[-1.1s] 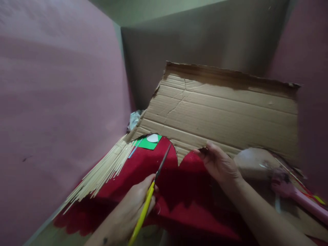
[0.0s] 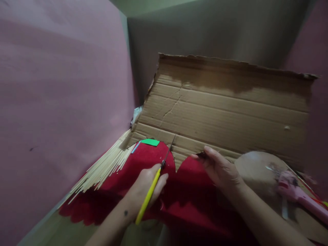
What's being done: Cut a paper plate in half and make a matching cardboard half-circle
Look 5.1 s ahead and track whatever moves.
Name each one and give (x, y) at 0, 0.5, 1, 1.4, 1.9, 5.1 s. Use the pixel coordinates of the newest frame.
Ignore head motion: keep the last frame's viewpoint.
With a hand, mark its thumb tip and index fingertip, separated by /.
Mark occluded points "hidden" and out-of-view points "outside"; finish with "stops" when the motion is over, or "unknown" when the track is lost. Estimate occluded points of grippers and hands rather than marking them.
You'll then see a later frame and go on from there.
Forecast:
large brown cardboard sheet: (220, 108) (220, 111) (220, 109) (212, 116) (210, 112) (176, 123)
yellow and red handled scissors: (159, 171) (163, 168) (167, 164) (167, 168) (169, 165) hidden
left hand: (168, 176)/(164, 179) (169, 166)/(167, 175) (171, 164)/(169, 175) (171, 168)/(168, 178) (172, 164)/(169, 174) unknown
right hand: (205, 147)/(205, 149) (191, 138)/(194, 138) (190, 143)/(193, 143) (193, 141)/(193, 142) stops

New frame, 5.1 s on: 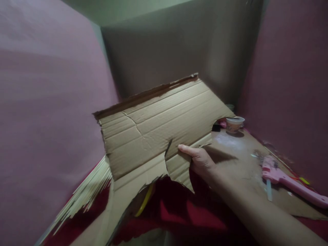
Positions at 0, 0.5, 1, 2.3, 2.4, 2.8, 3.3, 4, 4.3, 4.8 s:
large brown cardboard sheet: (161, 128) (179, 117) (185, 108) (181, 123) (180, 123) (181, 125) (181, 117) (175, 121) (177, 119) (177, 117)
yellow and red handled scissors: hidden hidden (113, 168) (153, 173) (154, 173) (158, 172) (165, 161) (164, 166) stops
right hand: (180, 147)/(179, 144) (189, 133)/(189, 132) (187, 135)/(188, 135) (195, 135)/(191, 134) (194, 136)/(191, 134) (192, 138)/(189, 137) (191, 137)/(189, 136) (189, 140)/(188, 140) stops

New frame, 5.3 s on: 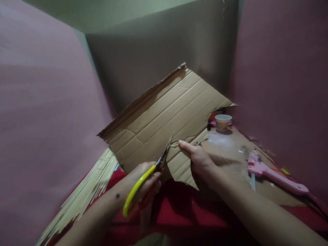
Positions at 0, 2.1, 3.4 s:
large brown cardboard sheet: (164, 120) (163, 130) (158, 133)
yellow and red handled scissors: (155, 168) (156, 162) (155, 162)
left hand: (165, 174)/(161, 179) (164, 167)/(161, 172) (162, 166)/(159, 173)

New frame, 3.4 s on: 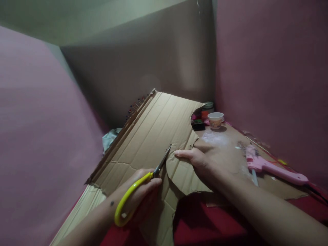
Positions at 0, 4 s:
large brown cardboard sheet: (151, 143) (203, 114)
yellow and red handled scissors: (152, 176) (164, 173)
left hand: (160, 180)/(158, 188) (170, 178)/(172, 174)
right hand: (174, 154)/(172, 152) (181, 140)/(178, 139)

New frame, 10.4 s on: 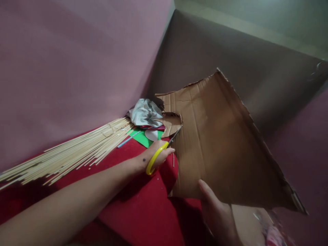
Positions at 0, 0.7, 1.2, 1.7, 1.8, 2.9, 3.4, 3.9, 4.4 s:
large brown cardboard sheet: hidden (223, 139) (241, 134) (248, 136) (239, 134) (140, 64) (127, 83) (116, 100) (116, 100)
yellow and red handled scissors: hidden (166, 145) (170, 149) (171, 188) (172, 187) (176, 186) (174, 185) (175, 184) (178, 182)
small curved cardboard cutout: hidden hidden hidden (173, 153) (173, 153) (173, 153) (173, 153) (173, 153) (186, 146)

